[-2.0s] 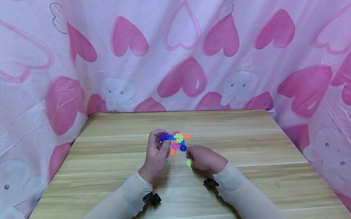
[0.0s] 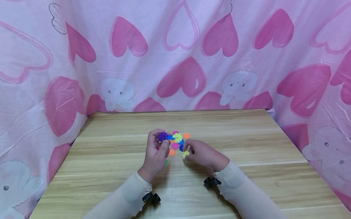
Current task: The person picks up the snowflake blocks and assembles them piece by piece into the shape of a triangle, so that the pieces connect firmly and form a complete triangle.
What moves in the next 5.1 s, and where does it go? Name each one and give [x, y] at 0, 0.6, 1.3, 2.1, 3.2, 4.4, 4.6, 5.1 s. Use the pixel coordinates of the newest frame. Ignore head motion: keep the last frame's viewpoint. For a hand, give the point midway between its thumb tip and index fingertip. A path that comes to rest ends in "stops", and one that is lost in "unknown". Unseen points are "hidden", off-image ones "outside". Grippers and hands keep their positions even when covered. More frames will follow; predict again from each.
yellow snowflake block: [186, 155] [186, 137] [185, 139] [182, 136] stops
orange snowflake block: [186, 136] [186, 136] [186, 136] [186, 136] [191, 150] [190, 156] [191, 157] [188, 145]
right hand: [185, 157] [185, 138] [184, 140] [188, 136] [193, 153] [192, 159] [192, 160] [190, 147]

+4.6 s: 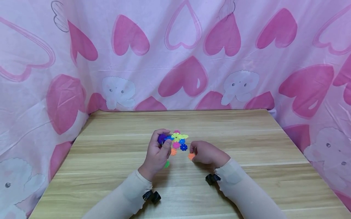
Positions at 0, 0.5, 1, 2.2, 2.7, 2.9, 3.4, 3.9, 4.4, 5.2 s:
orange snowflake block: [192, 156] [189, 144] [190, 135] [187, 133] stops
dark blue snowflake block: [184, 147] [184, 147] [184, 147] [184, 147] [187, 150] [190, 154] [193, 158] [190, 142] [196, 130] [196, 134]
right hand: [193, 159] [191, 146] [191, 134] [188, 144] [188, 157] [190, 158] [194, 161] [190, 143] [195, 132] [193, 135]

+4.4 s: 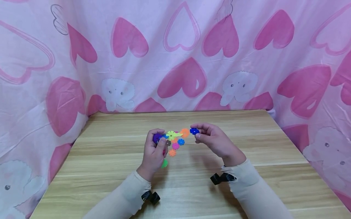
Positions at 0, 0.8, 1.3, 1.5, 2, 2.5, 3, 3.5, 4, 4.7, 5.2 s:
multicolored snowflake block assembly: [165, 137] [167, 138] [168, 138] [168, 139] [170, 140] [171, 140] [171, 139] [172, 136] [169, 144] [168, 154] [170, 158]
yellow snowflake block: [178, 134] [180, 137] [181, 136] [182, 136] [183, 138] [184, 139] [185, 137] [186, 133] [181, 141] [179, 153] [181, 160]
orange snowflake block: [185, 133] [186, 135] [187, 134] [188, 134] [190, 137] [191, 139] [192, 136] [193, 135] [190, 142] [186, 153] [188, 161]
dark blue snowflake block: [194, 131] [195, 135] [195, 133] [195, 133] [198, 137] [199, 137] [199, 135] [200, 134] [196, 139] [194, 154] [195, 162]
left hand: [165, 135] [167, 137] [167, 137] [168, 136] [169, 136] [170, 137] [169, 135] [162, 132] [161, 134] [156, 129] [164, 131]
right hand: [194, 132] [192, 136] [193, 133] [193, 132] [186, 139] [187, 140] [187, 138] [188, 136] [185, 144] [183, 142] [178, 145]

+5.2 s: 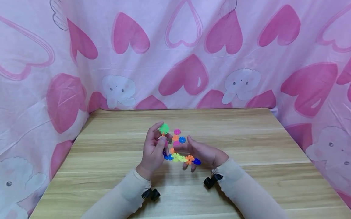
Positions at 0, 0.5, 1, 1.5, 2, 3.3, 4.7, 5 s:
multicolored snowflake block assembly: [171, 157] [173, 159] [172, 160] [173, 160] [173, 162] [174, 165] [169, 155] [170, 155]
yellow snowflake block: [183, 159] [184, 161] [184, 162] [184, 163] [184, 164] [184, 169] [180, 155] [180, 155]
orange snowflake block: [190, 160] [191, 163] [191, 163] [191, 163] [191, 165] [191, 171] [187, 154] [187, 154]
dark blue snowflake block: [197, 162] [198, 164] [198, 165] [198, 165] [197, 167] [196, 174] [193, 154] [193, 155]
orange snowflake block: [172, 150] [188, 153] [192, 157] [193, 158] [185, 141] [181, 142] [169, 132] [169, 132]
left hand: [165, 130] [166, 133] [167, 134] [168, 134] [170, 135] [175, 141] [163, 132] [163, 132]
right hand: [180, 143] [188, 150] [194, 159] [195, 159] [185, 141] [180, 143] [185, 131] [183, 134]

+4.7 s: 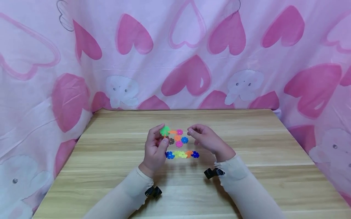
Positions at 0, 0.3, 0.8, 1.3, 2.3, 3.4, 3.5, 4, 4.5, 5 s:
multicolored snowflake block assembly: [172, 155] [173, 155] [172, 156] [173, 156] [173, 157] [176, 164] stops
yellow snowflake block: [183, 155] [183, 156] [183, 156] [183, 156] [184, 158] [187, 165] [186, 164] stops
orange snowflake block: [190, 154] [190, 154] [189, 155] [190, 155] [191, 157] [193, 164] [192, 164] stops
dark blue snowflake block: [195, 155] [196, 155] [196, 155] [196, 156] [197, 158] [199, 166] [198, 165] [200, 164] stops
orange snowflake block: [173, 132] [173, 132] [172, 132] [172, 133] [174, 135] [175, 139] [175, 138] [173, 137] stops
light blue snowflake block: [185, 140] [185, 140] [195, 148] [196, 151] [185, 136] [182, 138] [181, 137] stops
pink snowflake block: [179, 144] [179, 144] [179, 144] [179, 144] [179, 144] [179, 144] [179, 144] [179, 144] [189, 146] [193, 149]
left hand: [166, 132] [166, 132] [165, 133] [166, 133] [168, 135] [177, 138] [176, 137] [174, 135] stops
right hand: [187, 132] [186, 134] [192, 143] [198, 154] [185, 136] [182, 138] [183, 135] [183, 145] [189, 146] [192, 154]

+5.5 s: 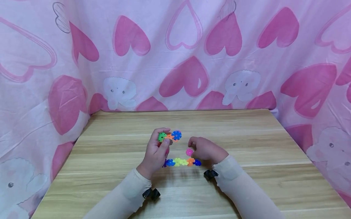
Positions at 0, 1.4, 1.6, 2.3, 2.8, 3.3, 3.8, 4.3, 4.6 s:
yellow snowflake block: [185, 162] [184, 159] [184, 159] [184, 161] [183, 159] [181, 156] stops
orange snowflake block: [191, 161] [190, 157] [190, 157] [190, 159] [189, 157] [187, 154] stops
dark blue snowflake block: [197, 162] [196, 157] [196, 157] [196, 158] [195, 157] [194, 154] stops
pink snowflake block: [190, 152] [185, 134] [185, 135] [184, 137] [183, 136] [180, 132] stops
left hand: [170, 135] [168, 134] [168, 135] [170, 139] [170, 137] [166, 133] stops
right hand: [191, 155] [184, 136] [183, 136] [183, 138] [182, 136] [186, 130] [184, 130] [179, 134] [179, 135]

